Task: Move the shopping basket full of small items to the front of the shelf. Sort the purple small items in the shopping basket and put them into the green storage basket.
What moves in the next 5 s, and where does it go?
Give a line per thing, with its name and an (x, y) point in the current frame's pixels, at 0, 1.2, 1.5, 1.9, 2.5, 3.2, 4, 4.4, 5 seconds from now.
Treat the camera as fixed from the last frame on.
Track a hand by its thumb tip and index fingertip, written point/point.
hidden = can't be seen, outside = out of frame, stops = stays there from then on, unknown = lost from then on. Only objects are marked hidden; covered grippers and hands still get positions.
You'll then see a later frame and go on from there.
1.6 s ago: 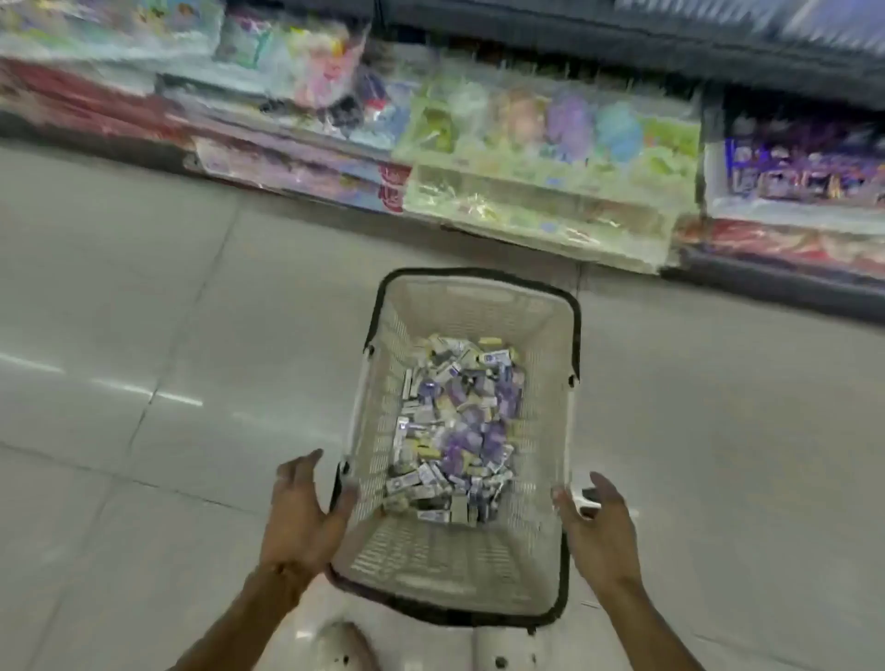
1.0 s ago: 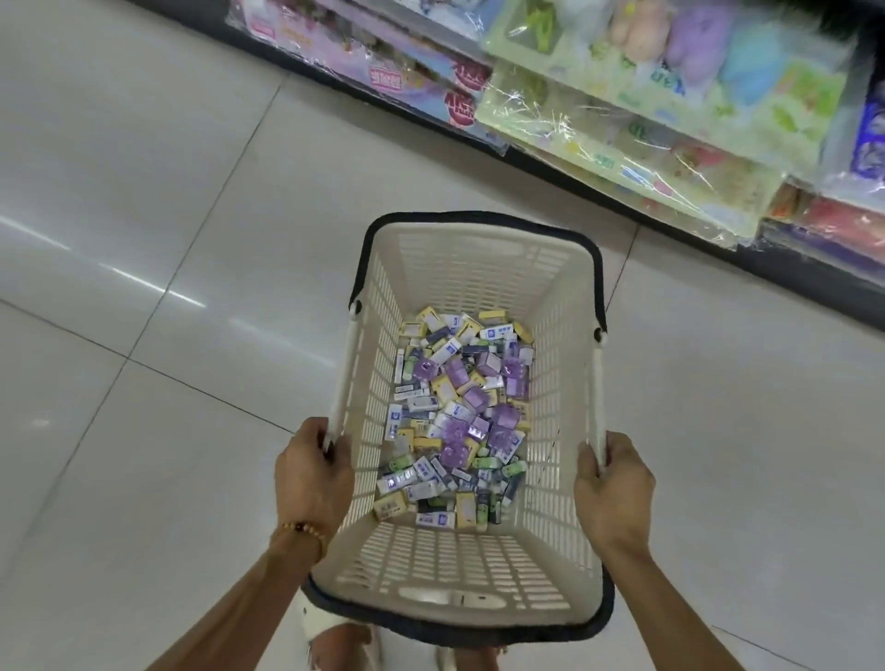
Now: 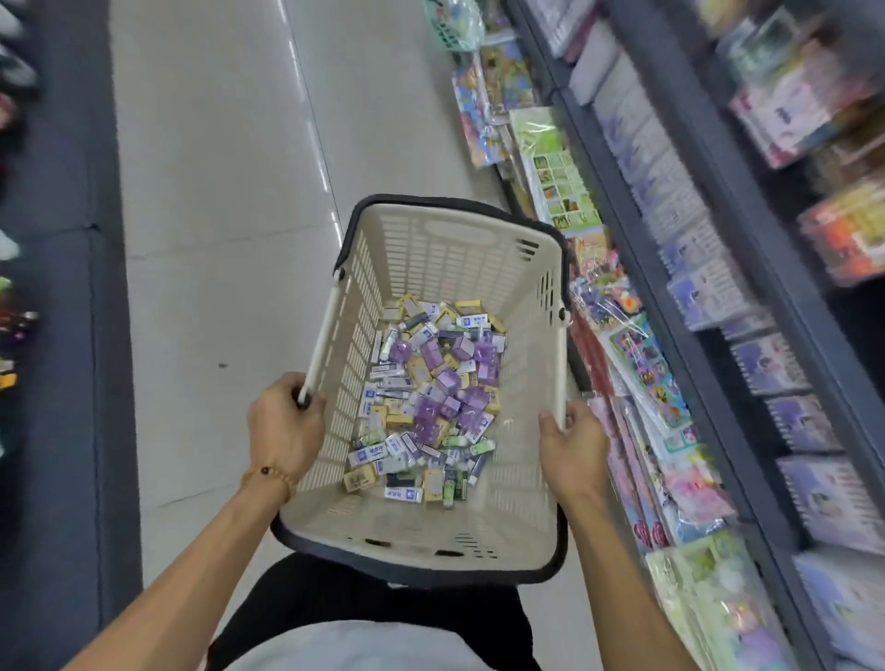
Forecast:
beige shopping basket with black rim: (431, 394) outside outside outside outside outside outside outside outside
left hand: (318, 389)/(319, 394) outside outside outside outside outside outside outside outside
right hand: (547, 410)/(547, 413) outside outside outside outside outside outside outside outside

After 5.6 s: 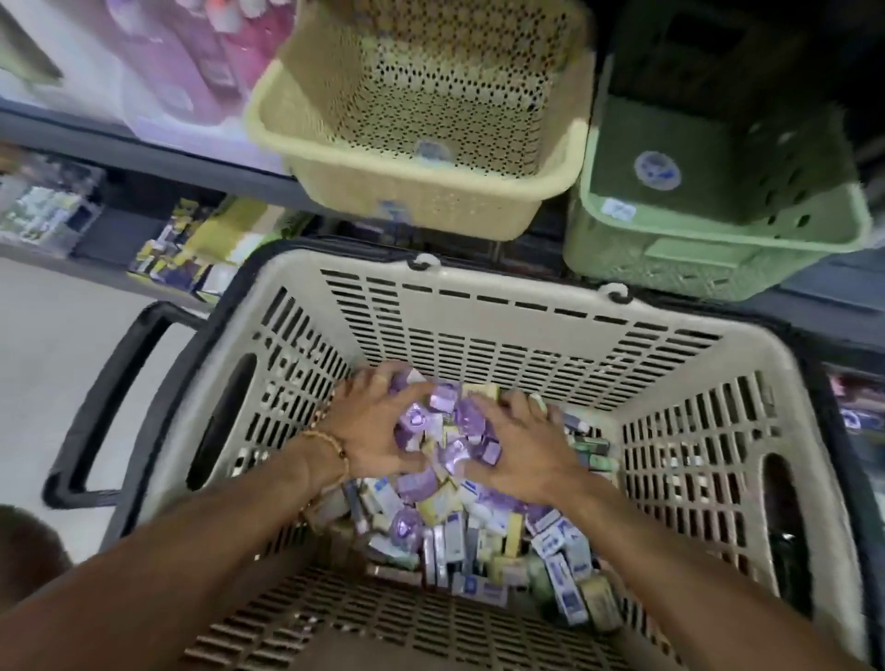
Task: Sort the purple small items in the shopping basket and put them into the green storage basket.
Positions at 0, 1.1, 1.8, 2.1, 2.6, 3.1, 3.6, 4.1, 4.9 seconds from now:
green cartoon eraser with white tip: hidden hidden (379, 434) (394, 450) (398, 462) (359, 471) (323, 436) (283, 455) (267, 434)
white eraser with blue print: hidden hidden hidden hidden (409, 471) (378, 473) (341, 436) (309, 454) (294, 429)
yellow eraser: hidden hidden hidden hidden hidden (429, 487) (410, 463) hidden hidden
yellow eraser: hidden hidden hidden hidden hidden hidden (361, 441) (329, 434) (342, 438)
left hand: (427, 461)/(436, 379) (342, 525)/(389, 476) (371, 484)/(398, 381) (380, 498)/(419, 421) (377, 510)/(414, 464) (365, 533)/(376, 473) (359, 485)/(341, 439) (332, 509)/(320, 450) (322, 478)/(309, 421)
right hand: (458, 462)/(470, 390) (439, 490)/(427, 443) (388, 478)/(393, 411) (424, 495)/(424, 445) (453, 484)/(441, 438) (449, 423)/(453, 411) (430, 451)/(446, 401) (342, 435)/(339, 388) (384, 417)/(374, 391)

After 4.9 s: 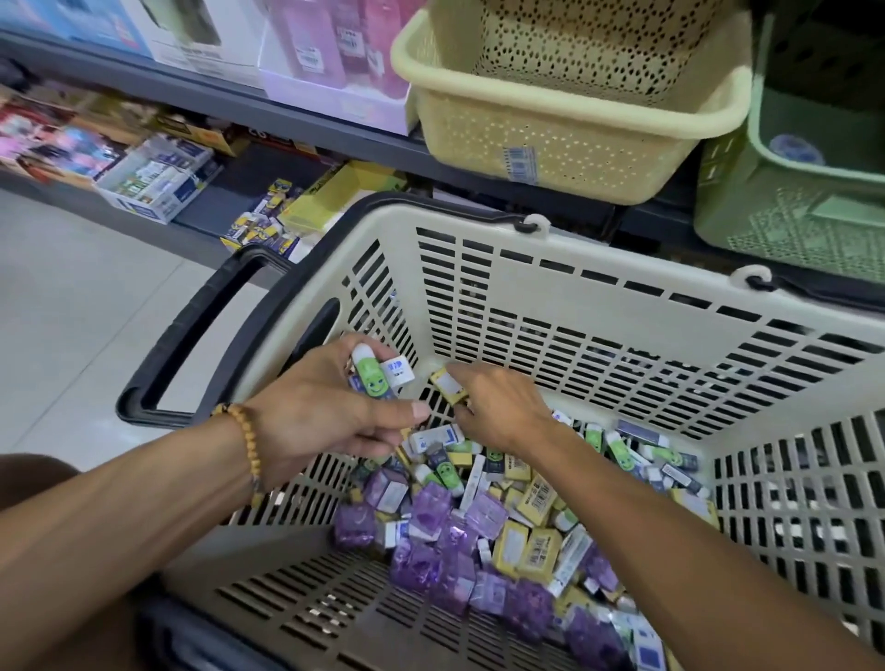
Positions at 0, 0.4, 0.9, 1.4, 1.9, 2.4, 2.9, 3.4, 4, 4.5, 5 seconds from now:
green cartoon eraser with white tip: (369, 372) (359, 377) (354, 372) (354, 369) (363, 366) (413, 357) (389, 339) (403, 343) (420, 360) (477, 359) (470, 364)
white eraser with blue print: (397, 371) (391, 373) (389, 368) (390, 363) (397, 362) (443, 354) (418, 338) (434, 343) (446, 366) (498, 380) (545, 420)
yellow eraser: hidden hidden hidden (524, 421) (531, 422) (535, 423) (502, 408) (483, 408) stops
white eraser with blue print: hidden hidden hidden (542, 428) (542, 428) (554, 436) (523, 413) (504, 407) stops
yellow eraser: hidden (474, 414) (460, 386) (447, 389) stops
white eraser with blue print: (436, 437) (436, 437) (436, 437) (431, 414) (466, 392) stops
yellow eraser: hidden hidden hidden hidden hidden (510, 456) (510, 456) (506, 443) (522, 407) stops
left hand: (427, 422)/(406, 371) (418, 429)/(399, 372) (414, 420)/(395, 363) (416, 416)/(397, 360) (420, 409)/(399, 353) (468, 411)/(451, 354) (445, 387)/(428, 334) (459, 391)/(439, 338) (470, 410)/(457, 353) (500, 385)/(515, 372) (483, 380)/(489, 376)
right hand: (458, 399)/(450, 371) (462, 426)/(466, 382) (462, 397)/(460, 387) (414, 422)/(446, 389) (475, 401)/(471, 396) (543, 453)/(555, 405) (527, 433)/(518, 400) (505, 445)/(511, 432) (533, 417)/(525, 420) (524, 379)/(511, 390) (563, 411)/(562, 419)

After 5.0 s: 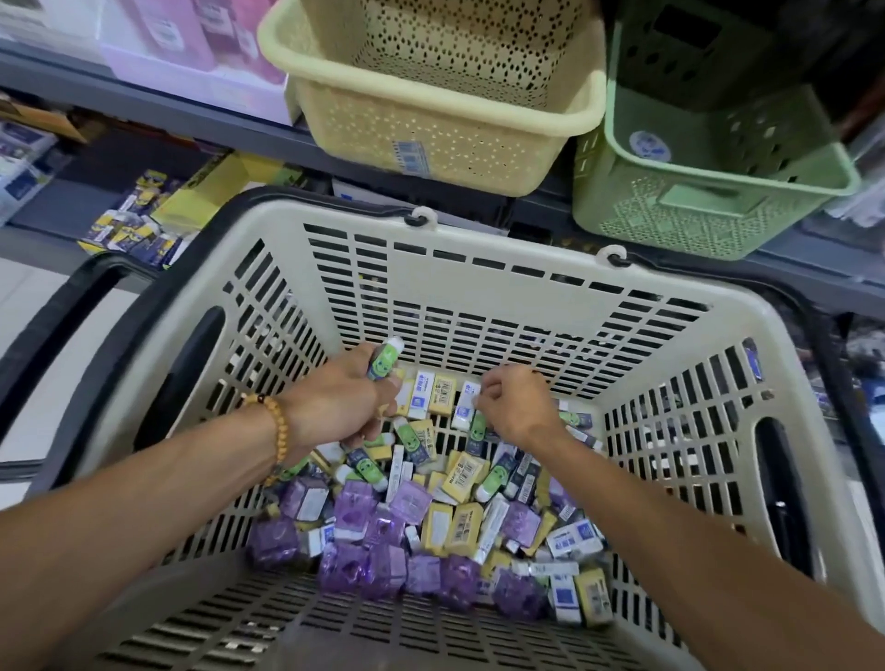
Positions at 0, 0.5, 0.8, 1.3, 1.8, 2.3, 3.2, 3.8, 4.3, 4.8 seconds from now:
green cartoon eraser with white tip: (384, 360) (405, 372) (406, 373) (363, 394) (327, 375) (352, 397) (352, 397) (352, 397) (352, 397) hidden
yellow eraser: hidden hidden hidden hidden (311, 410) (495, 412) (566, 401) (562, 405) (547, 413) (408, 407)
yellow eraser: (463, 476) (463, 476) (463, 476) (463, 476) (463, 476) (463, 476) (505, 505) (524, 517) (492, 482) (375, 424)
left hand: (397, 375)/(403, 371) (416, 386)/(420, 380) (418, 394)/(415, 398) (375, 431)/(360, 430) (312, 425)/(309, 409) (462, 476)/(466, 408) (505, 567)/(521, 480) (525, 551)/(547, 511) (502, 501)/(513, 473) (392, 442)/(392, 445)
right hand: (479, 394)/(478, 401) (473, 433)/(481, 383) (473, 399)/(485, 382) (367, 377)/(367, 379) (352, 361)/(340, 362) (494, 389)/(491, 400) (551, 386)/(555, 393) (545, 387)/(551, 398) (537, 396)/(536, 402) (424, 397)/(414, 399)

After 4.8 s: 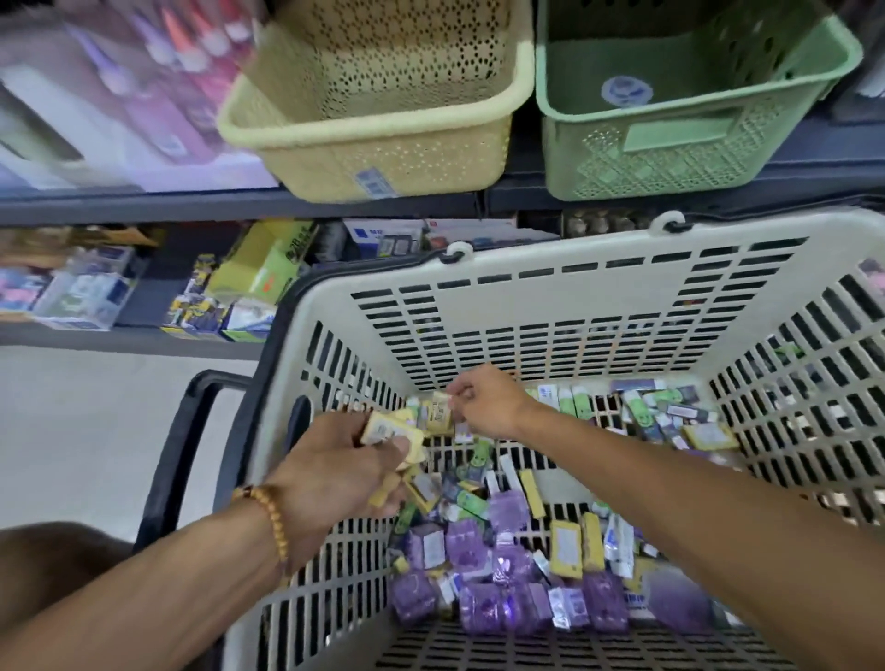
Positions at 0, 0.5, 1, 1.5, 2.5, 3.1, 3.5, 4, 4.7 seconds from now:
yellow eraser: (437, 414) (417, 414) (392, 415) stops
yellow eraser: (393, 436) (454, 399) (451, 405) (430, 417) (454, 408) (414, 408) stops
yellow eraser: hidden hidden (362, 407) (339, 394) (348, 391) (351, 392) (382, 401) (460, 409) (460, 406)
yellow eraser: hidden hidden hidden hidden hidden hidden (342, 394) (370, 412) (476, 397)
left hand: (407, 449)/(411, 452) (433, 428)/(429, 422) (365, 406)/(374, 373) (338, 390)/(350, 363) (345, 386)/(349, 357) (348, 389)/(347, 362) (379, 406)/(364, 377) (371, 405)/(366, 389) (435, 509)/(421, 440)
right hand: (454, 401)/(446, 404) (441, 383)/(436, 394) (458, 398)/(454, 385) (436, 413)/(415, 386) (445, 428)/(446, 381) (442, 420)/(441, 392) (385, 380)/(378, 401) (472, 403)/(466, 419) (480, 397)/(490, 416)

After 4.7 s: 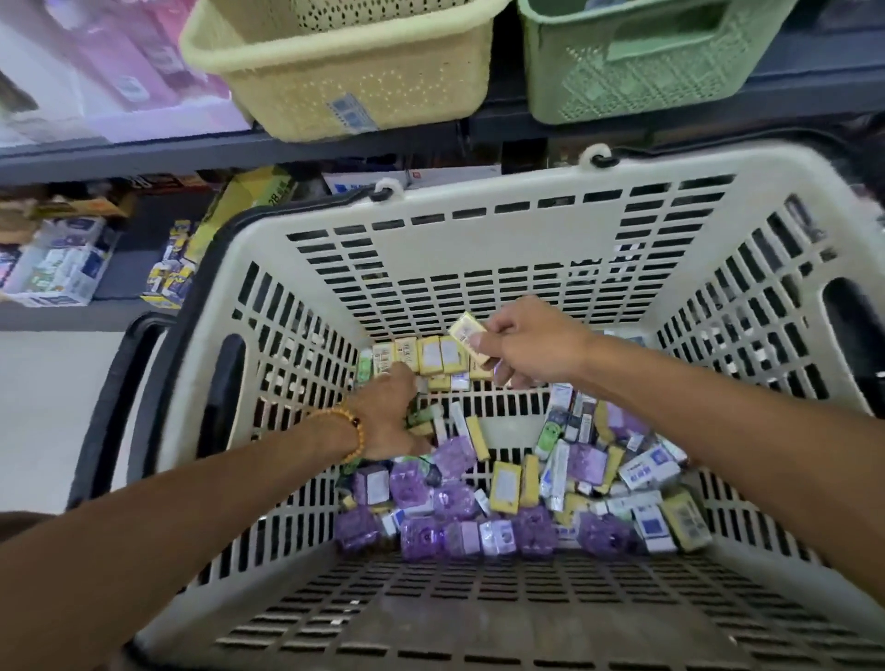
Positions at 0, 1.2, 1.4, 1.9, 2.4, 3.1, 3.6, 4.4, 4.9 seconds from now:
yellow eraser: (470, 336) (483, 331) (494, 329) (501, 343) (487, 354) (497, 358) (492, 357) (481, 355) hidden
green cartoon eraser with white tip: hidden hidden hidden hidden (422, 374) (429, 371) (465, 338) (515, 356) (507, 348)
green cartoon eraser with white tip: hidden hidden hidden hidden (414, 365) (410, 365) (413, 343) (429, 355) (424, 358)
left hand: (434, 448)/(418, 386) (403, 488)/(440, 435) (416, 498)/(446, 449) (420, 491)/(454, 436) (426, 408)/(423, 362) (444, 409)/(433, 377) (456, 366)/(440, 356) (468, 383)/(443, 362) (473, 383)/(450, 372)
right hand: (473, 335)/(485, 355) (487, 331)/(491, 349) (495, 330)/(504, 348) (504, 343)/(512, 348) (480, 340)/(481, 363) (517, 348)/(509, 362) (482, 329)/(473, 335) (532, 348)/(522, 350) (418, 352)/(425, 357)

